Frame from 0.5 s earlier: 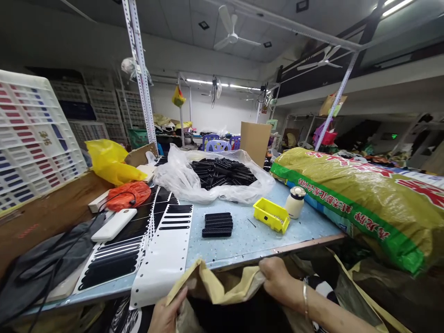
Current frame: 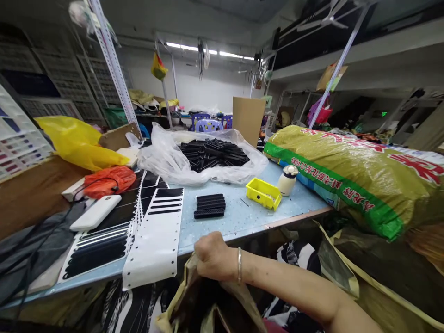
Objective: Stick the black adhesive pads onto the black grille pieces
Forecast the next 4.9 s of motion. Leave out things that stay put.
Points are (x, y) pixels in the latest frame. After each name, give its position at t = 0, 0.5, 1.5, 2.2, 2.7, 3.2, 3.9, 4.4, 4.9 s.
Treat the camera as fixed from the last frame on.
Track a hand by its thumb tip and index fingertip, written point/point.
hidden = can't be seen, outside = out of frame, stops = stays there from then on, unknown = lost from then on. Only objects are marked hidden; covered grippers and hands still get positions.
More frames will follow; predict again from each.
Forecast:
tan woven sack: (208, 301) (193, 311) (216, 291) (228, 285) (226, 278) hidden hidden hidden hidden
right hand: (199, 267)/(200, 263) (180, 291)/(178, 285) (244, 306)/(243, 282) (267, 281)/(263, 283) (239, 271)/(232, 273) unknown

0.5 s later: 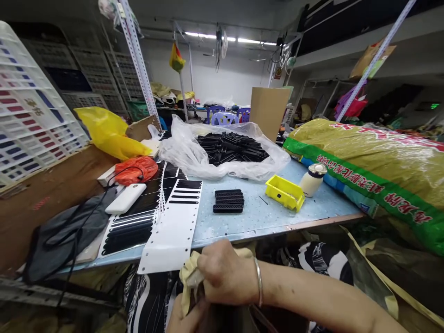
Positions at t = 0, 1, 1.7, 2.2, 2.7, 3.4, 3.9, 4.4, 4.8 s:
tan woven sack: (219, 301) (234, 283) (246, 278) (244, 271) hidden hidden hidden hidden hidden
left hand: (211, 290)/(208, 282) (198, 260)/(202, 268) (239, 300)/(244, 299) unknown
right hand: (206, 280)/(203, 274) (262, 301)/(260, 277) (287, 281)/(282, 281) (258, 267)/(250, 268) unknown

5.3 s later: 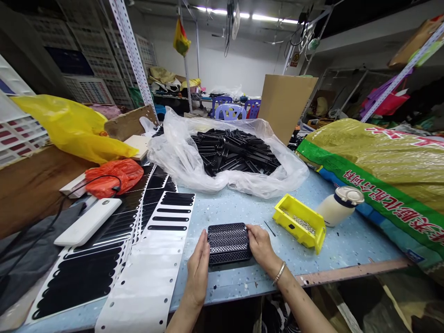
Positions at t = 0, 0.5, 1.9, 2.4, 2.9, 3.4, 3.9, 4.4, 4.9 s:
white backing sheet with black pads: (153, 263) (153, 263) (153, 263) (156, 285) (168, 315) (164, 328) (174, 312) (172, 280) (172, 271)
black adhesive pad: (167, 228) (167, 228) (167, 228) (167, 255) (171, 284) (172, 290) (180, 273) (233, 237) (230, 257)
black adhesive pad: (170, 219) (170, 219) (170, 219) (169, 243) (172, 267) (169, 274) (178, 259) (175, 235) (179, 233)
left hand: (207, 242)/(206, 229) (205, 236)/(205, 226) (208, 260)/(206, 243) (162, 325)/(171, 298) outside (122, 319)/(126, 323) (164, 283)/(163, 294) (145, 250)/(147, 258) (203, 247)/(206, 265)
right hand: (251, 230)/(243, 227) (250, 228)/(242, 225) (258, 243)/(250, 242) (187, 311)/(193, 304) (182, 293)/(181, 277) (188, 298)/(191, 285) (160, 291)/(170, 293) (251, 238)/(250, 234) (258, 266)/(253, 261)

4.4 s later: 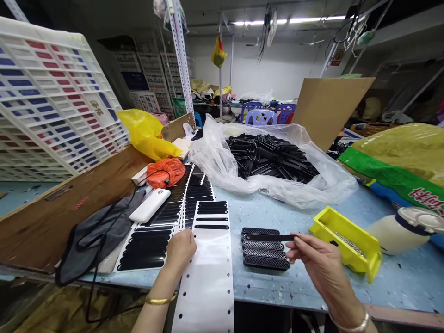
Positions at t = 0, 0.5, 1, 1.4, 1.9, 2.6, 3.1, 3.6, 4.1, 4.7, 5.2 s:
white backing sheet with black pads: (208, 266) (208, 254) stops
black adhesive pad: (269, 238) (270, 257) (272, 264) (267, 272) (273, 258) (264, 268) stops
black grille piece: hidden hidden hidden hidden (269, 262) (264, 275) stops
left hand: (190, 234)/(192, 241) (244, 240)/(246, 257) (255, 253)/(249, 263) (256, 262)/(251, 268) (251, 264)/(252, 257) (252, 273)/(251, 264) (252, 273)/(251, 264) (252, 272)/(250, 263) (253, 271)/(250, 263) (252, 259)/(250, 264) (256, 260)/(250, 265)
right hand: (294, 242)/(291, 237) (302, 270)/(296, 264) (298, 272)/(293, 258) (288, 279)/(279, 276) (290, 265)/(286, 260) (281, 276)/(274, 271) (279, 276)/(272, 271) (278, 274)/(274, 275) (277, 274)/(275, 278) stops

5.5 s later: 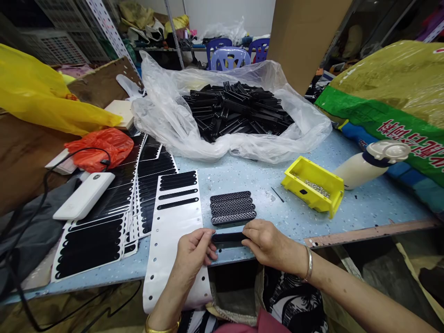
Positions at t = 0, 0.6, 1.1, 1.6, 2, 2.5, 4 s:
right hand: (244, 239)/(243, 243) (243, 242)/(240, 237) (246, 245)/(241, 235) (247, 244)/(241, 234) (245, 244)/(242, 233) (246, 244)/(242, 233) (252, 225)/(254, 232)

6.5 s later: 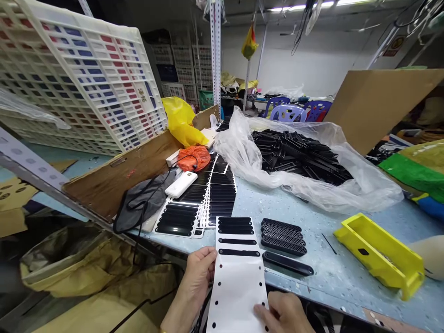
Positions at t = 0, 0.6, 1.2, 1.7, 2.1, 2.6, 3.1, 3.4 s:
white backing sheet with black pads: (238, 277) (236, 273) (232, 257) (248, 237) stops
black adhesive pad: (239, 253) (232, 242) (313, 246) (292, 260) (293, 253) (310, 242) (289, 237) (289, 242)
left hand: (223, 250)/(221, 255) (231, 245)/(230, 255) (223, 222)/(221, 228) (270, 242)/(262, 252) (278, 237)/(270, 247) (269, 230)/(263, 231) (267, 234)/(268, 234) (268, 240)/(269, 233)
right hand: (257, 303)/(272, 325) (228, 247)/(229, 252) (329, 251)/(322, 246) (334, 286)/(320, 274) (306, 263)/(300, 253) (316, 251)/(313, 248) (300, 246)/(298, 243) (300, 249)/(297, 245)

